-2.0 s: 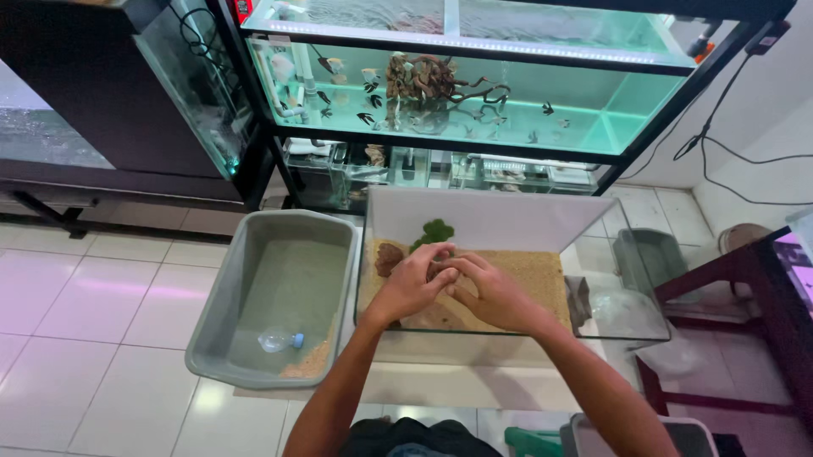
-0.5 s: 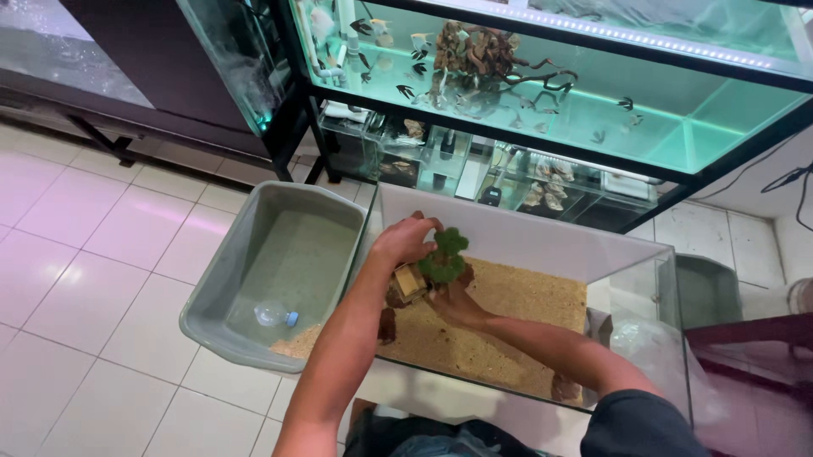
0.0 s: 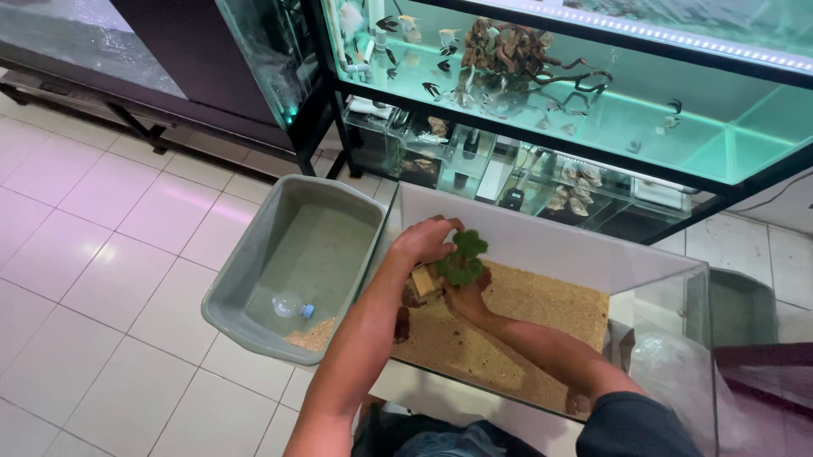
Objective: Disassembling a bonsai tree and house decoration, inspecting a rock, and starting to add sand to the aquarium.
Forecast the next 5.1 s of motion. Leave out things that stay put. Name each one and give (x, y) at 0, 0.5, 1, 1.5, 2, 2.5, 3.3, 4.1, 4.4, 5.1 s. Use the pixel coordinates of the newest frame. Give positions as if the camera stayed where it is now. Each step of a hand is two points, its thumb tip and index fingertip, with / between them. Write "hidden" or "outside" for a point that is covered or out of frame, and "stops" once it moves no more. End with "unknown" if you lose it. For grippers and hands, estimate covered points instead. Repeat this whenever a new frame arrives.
bonsai tree and miniature house ornament on a rock base: (446, 270) (446, 270) (446, 273) (446, 274) (444, 274) (445, 279) (451, 284) (512, 295) (534, 308) (534, 316)
left hand: (456, 246)/(463, 228) (454, 245)/(460, 230) (454, 245)/(457, 230) (454, 247)/(456, 233) (453, 247)/(453, 233) (454, 251)/(456, 236) (448, 245)/(456, 233) (485, 239)/(486, 241) (522, 239)/(518, 259) (542, 267)/(545, 283)
right hand: (438, 274)/(449, 253) (441, 274)/(451, 255) (445, 282)/(452, 266) (445, 273)/(449, 259) (443, 274)/(452, 257) (444, 286)/(445, 279) (457, 288)/(455, 280) (529, 266)/(523, 273) (542, 271)/(551, 300) (543, 285)/(557, 274)

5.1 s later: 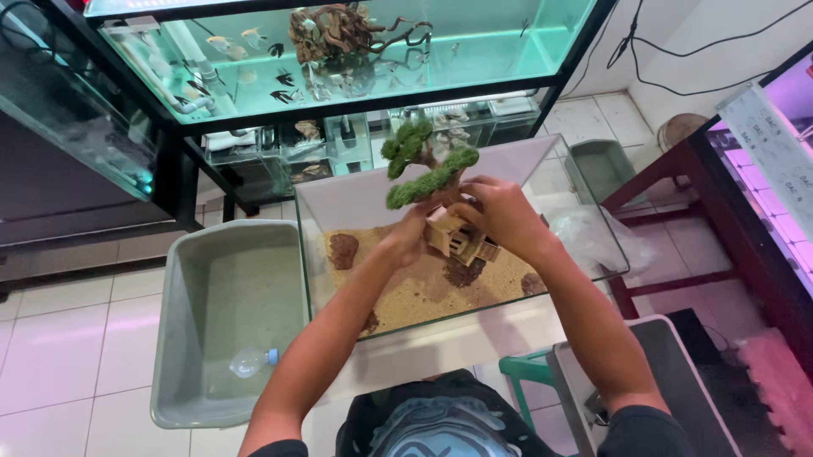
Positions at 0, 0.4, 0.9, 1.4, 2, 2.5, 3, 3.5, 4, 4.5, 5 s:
bonsai tree and miniature house ornament on a rock base: (445, 211) (452, 215) (459, 210) (450, 204) (448, 208) (456, 205) (511, 187) (529, 196) (524, 198) (528, 197) (515, 186)
left hand: (446, 195)/(455, 208) (451, 200)/(464, 213) (448, 188)/(474, 212) (434, 220)/(456, 229) (451, 212)/(475, 222) (430, 214)/(462, 225) (441, 189)/(456, 217) (483, 228)/(476, 194) (453, 194)/(455, 175) (508, 253)/(478, 187) (483, 237)/(468, 195)
right hand: (454, 208)/(459, 194) (463, 213)/(465, 190) (466, 205)/(463, 192) (468, 206)/(465, 188) (469, 211)/(476, 202) (476, 207)/(478, 190) (521, 183)/(514, 193) (537, 203)/(521, 201) (525, 205)/(514, 194) (525, 210)/(514, 201) (517, 203)/(506, 193)

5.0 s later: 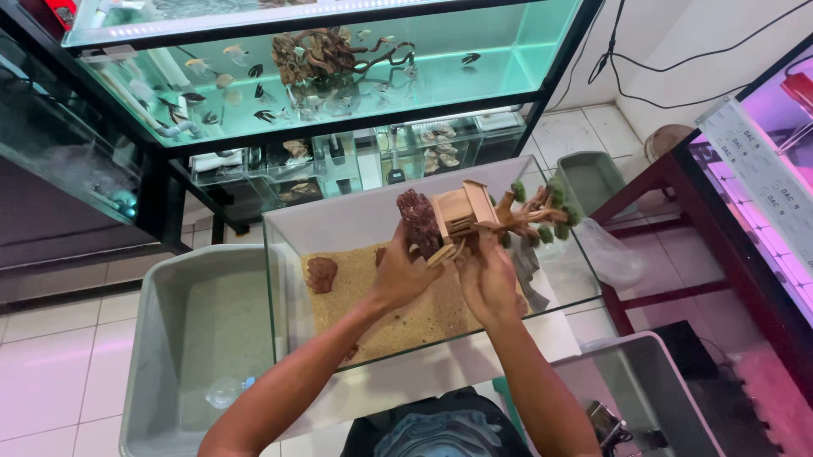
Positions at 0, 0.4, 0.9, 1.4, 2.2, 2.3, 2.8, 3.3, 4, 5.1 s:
bonsai tree and miniature house ornament on a rock base: (481, 215) (484, 226) (485, 228) (485, 226) (476, 222) (479, 224) (467, 210) (457, 213) (458, 214) (453, 224)
left hand: (449, 268)/(433, 225) (442, 268)/(438, 211) (436, 273)/(437, 212) (440, 270)/(437, 211) (427, 234)/(442, 238) (426, 234)/(443, 245) (417, 224)/(431, 232) (423, 231)/(426, 231) (395, 214)/(431, 230) (433, 273)/(424, 217)
right hand: (485, 231)/(474, 221) (472, 237)/(462, 221) (469, 238)/(459, 228) (468, 240)/(463, 233) (467, 266)/(471, 242) (473, 260)/(475, 239) (479, 290)/(480, 289) (473, 230)/(471, 218) (482, 243)/(480, 222) (455, 263)/(460, 264)

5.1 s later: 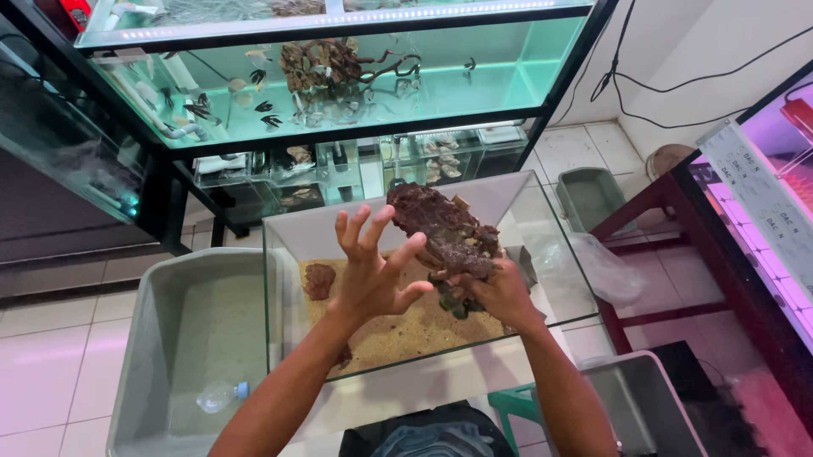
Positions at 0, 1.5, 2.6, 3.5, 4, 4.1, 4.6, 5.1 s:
bonsai tree and miniature house ornament on a rock base: (455, 241) (456, 240) (440, 234) (411, 244) (416, 237) (416, 235) (414, 232) (469, 228)
left hand: (433, 291)/(426, 235) (363, 227)/(408, 234) (369, 228)/(394, 227) (389, 235)/(424, 244) (393, 283)/(400, 266) (384, 274)/(397, 263) (386, 246)/(397, 237) (405, 245)/(420, 247)
right hand: (456, 281)/(461, 281) (458, 258)/(456, 242) (444, 274)/(450, 244) (450, 248)/(463, 239) (447, 250)/(467, 238) (458, 247)/(467, 237) (450, 250)/(460, 235) (478, 237)/(477, 232)

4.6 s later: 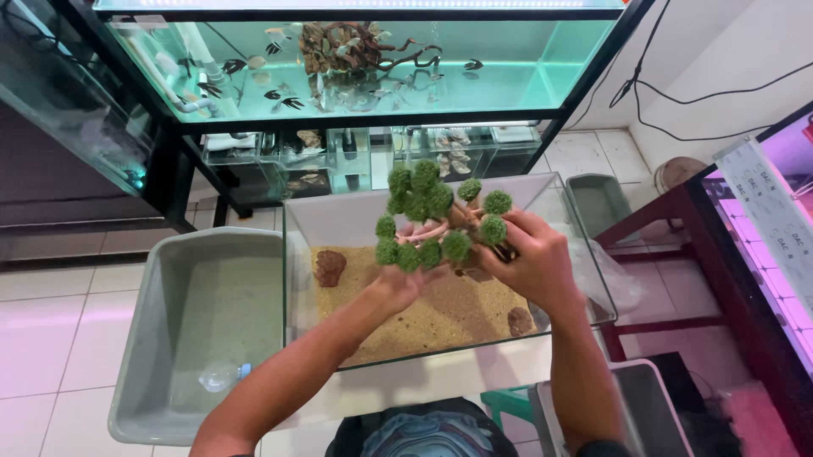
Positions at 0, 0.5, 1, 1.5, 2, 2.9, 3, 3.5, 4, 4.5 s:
bonsai tree and miniature house ornament on a rock base: (441, 223) (495, 224) (496, 230) (502, 230) (490, 227) (367, 251) (347, 255) (227, 303) (216, 409) (282, 447)
left hand: (409, 235)/(420, 227) (429, 236)/(442, 239) (443, 246)/(449, 251) (437, 242)/(446, 235) (413, 222)/(426, 231) (291, 290)/(292, 272) (269, 299)/(269, 277) (155, 376)/(154, 356) outside outside
right hand: (480, 244)/(492, 230) (505, 233)/(503, 229) (511, 246)/(504, 241) (511, 255)/(512, 242) (500, 250)/(497, 239) (393, 269)/(389, 253) (374, 272)/(370, 255) (259, 325)/(256, 296) (241, 419)/(231, 406) outside/(292, 442)

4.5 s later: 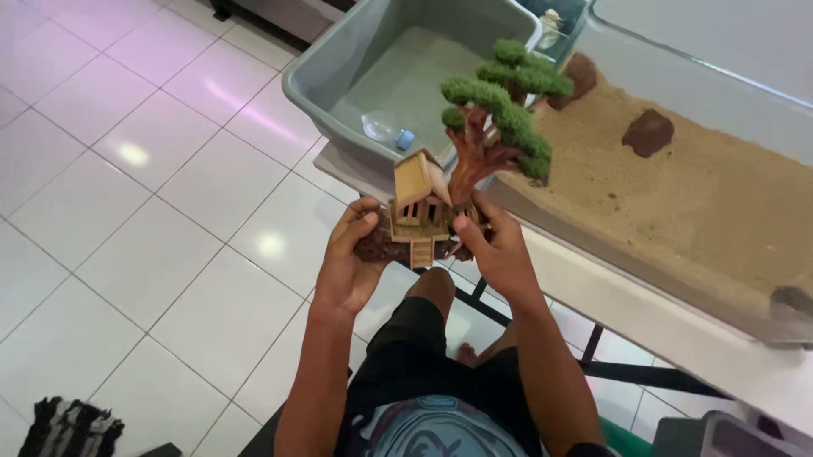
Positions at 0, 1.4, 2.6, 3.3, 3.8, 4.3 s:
bonsai tree and miniature house ornament on a rock base: (451, 184) outside outside outside outside outside
left hand: (372, 216)/(374, 204) outside outside outside outside outside
right hand: (459, 218)/(456, 196) outside outside outside outside outside

